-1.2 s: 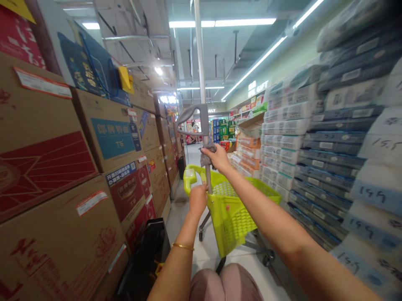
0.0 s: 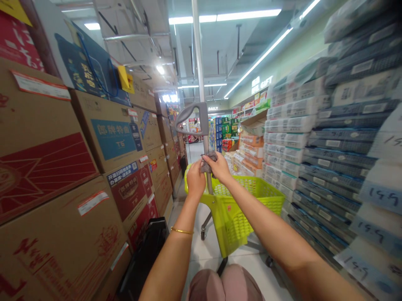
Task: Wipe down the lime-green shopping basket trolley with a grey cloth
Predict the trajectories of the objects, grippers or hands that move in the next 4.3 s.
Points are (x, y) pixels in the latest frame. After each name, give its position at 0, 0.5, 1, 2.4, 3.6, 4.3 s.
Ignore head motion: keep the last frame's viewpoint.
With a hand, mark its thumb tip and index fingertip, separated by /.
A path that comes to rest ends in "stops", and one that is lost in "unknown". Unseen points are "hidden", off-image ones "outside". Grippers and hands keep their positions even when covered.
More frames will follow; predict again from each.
grey cloth: (208, 161) (207, 157) (210, 159) (214, 191) (221, 198) (210, 196)
left hand: (200, 169)/(204, 160) (201, 163)/(206, 155) (203, 157)/(207, 155) (209, 193)/(211, 192) (206, 197)/(209, 192) (201, 193)/(204, 189)
right hand: (204, 156)/(207, 157) (205, 149)/(207, 153) (206, 152)/(208, 157) (211, 187)/(211, 192) (219, 196)/(220, 196) (208, 194)/(209, 193)

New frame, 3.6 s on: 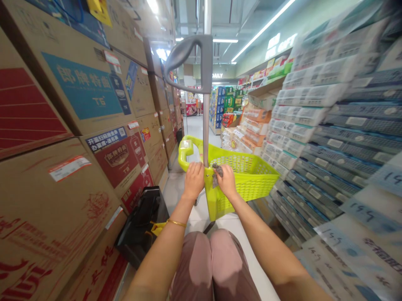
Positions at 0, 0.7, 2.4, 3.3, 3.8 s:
grey cloth: (217, 172) (205, 170) (210, 169) (210, 178) (208, 178)
lime-green shopping basket trolley: (232, 178) (228, 177) hidden (221, 174) (220, 173)
right hand: (216, 170)/(216, 170) (204, 167)/(205, 166) (205, 178)/(208, 170) (206, 187)/(202, 186) (203, 187)/(200, 184)

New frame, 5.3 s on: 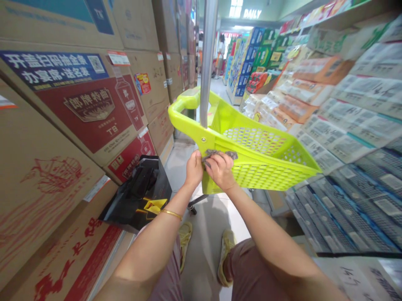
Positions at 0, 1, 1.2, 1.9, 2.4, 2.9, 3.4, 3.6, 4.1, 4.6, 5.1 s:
grey cloth: (219, 156) (210, 153) (209, 143) (212, 158) (212, 162) (210, 165) (211, 159) (211, 170) (212, 161) (210, 181) (210, 166)
left hand: (199, 151)/(205, 155) (192, 150)/(199, 151) (194, 151)/(201, 152) (193, 151)/(200, 151) (193, 153)/(201, 154) (193, 162)/(199, 166) (196, 170)/(202, 171) (195, 170)/(201, 170) (194, 171)/(200, 174) stops
right hand: (207, 165)/(205, 161) (200, 162)/(197, 157) (199, 153)/(200, 147) (201, 168)/(200, 163) (202, 172)/(199, 167) (200, 177)/(197, 172) (201, 171)/(200, 165) (202, 181)/(200, 177) (202, 174)/(199, 168) (201, 191)/(200, 191) (201, 175)/(199, 170)

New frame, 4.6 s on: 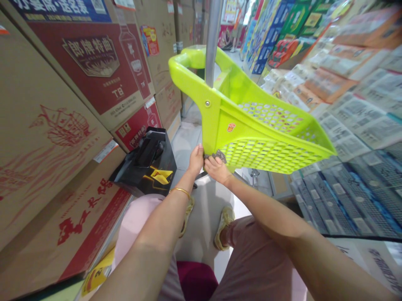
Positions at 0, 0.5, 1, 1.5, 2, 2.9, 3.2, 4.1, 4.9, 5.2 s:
grey cloth: (216, 156) (219, 139) (218, 150) (212, 148) (215, 148) (209, 159) (213, 153) (212, 155) (213, 163) (213, 145)
right hand: (207, 166)/(205, 165) (209, 148)/(206, 143) (208, 160)/(204, 154) (210, 156)/(207, 147) (210, 164)/(203, 158) (209, 166)/(206, 163) (211, 161)/(207, 158) (211, 162)/(208, 159) (211, 168)/(208, 167) (212, 154)/(209, 149)

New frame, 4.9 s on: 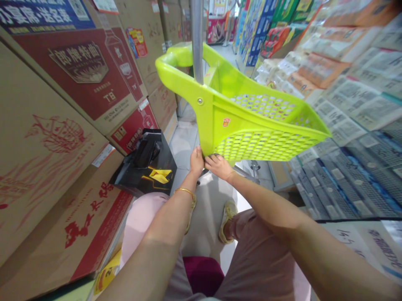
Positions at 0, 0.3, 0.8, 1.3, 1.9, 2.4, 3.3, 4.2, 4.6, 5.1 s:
grey cloth: (210, 158) (207, 140) (209, 158) (204, 150) (205, 157) (207, 155) (209, 147) (205, 144) (202, 137) (201, 132)
lime-green shopping basket trolley: (239, 117) (238, 117) (235, 116) (235, 114) (233, 114) (233, 115) (232, 116) (232, 117) (232, 117) (230, 114)
left hand: (199, 145)/(205, 150) (198, 145)/(205, 149) (195, 147)/(203, 150) (199, 152)/(203, 152) (196, 151)/(203, 154) (195, 152)/(202, 154) (192, 138)/(199, 142) (192, 139)/(198, 144) (191, 135)/(198, 141) (191, 119)/(195, 122)
right hand: (208, 164)/(205, 163) (207, 150)/(204, 145) (209, 164)/(206, 164) (205, 156)/(201, 153) (206, 161)/(202, 160) (204, 162)/(200, 161) (203, 156)/(199, 154) (205, 152)/(201, 148) (203, 143)/(198, 138) (203, 138)/(199, 133)

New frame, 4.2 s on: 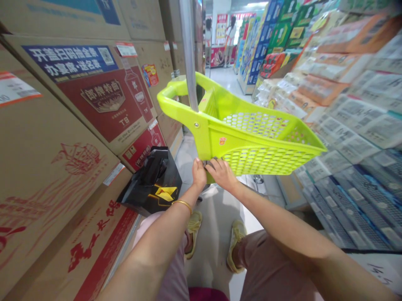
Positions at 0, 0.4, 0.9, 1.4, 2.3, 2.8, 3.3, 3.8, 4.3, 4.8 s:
grey cloth: (210, 162) (208, 156) (206, 152) (208, 148) (207, 158) (203, 145) (207, 155) (207, 151) (207, 138) (208, 149)
left hand: (198, 158)/(203, 163) (197, 155)/(204, 160) (197, 141)/(201, 143) (196, 142)/(200, 144) (194, 142)/(199, 144) (194, 144)/(199, 147) (195, 144)/(200, 146) (195, 143)/(200, 147) (192, 132)/(198, 136) (191, 131)/(197, 137)
right hand: (210, 170)/(206, 166) (209, 162)/(203, 157) (208, 157)/(204, 153) (207, 153)/(204, 147) (208, 164)/(203, 159) (206, 150)/(204, 143) (208, 159)/(203, 155) (207, 156)/(205, 151) (205, 145)/(202, 138) (207, 153)/(203, 150)

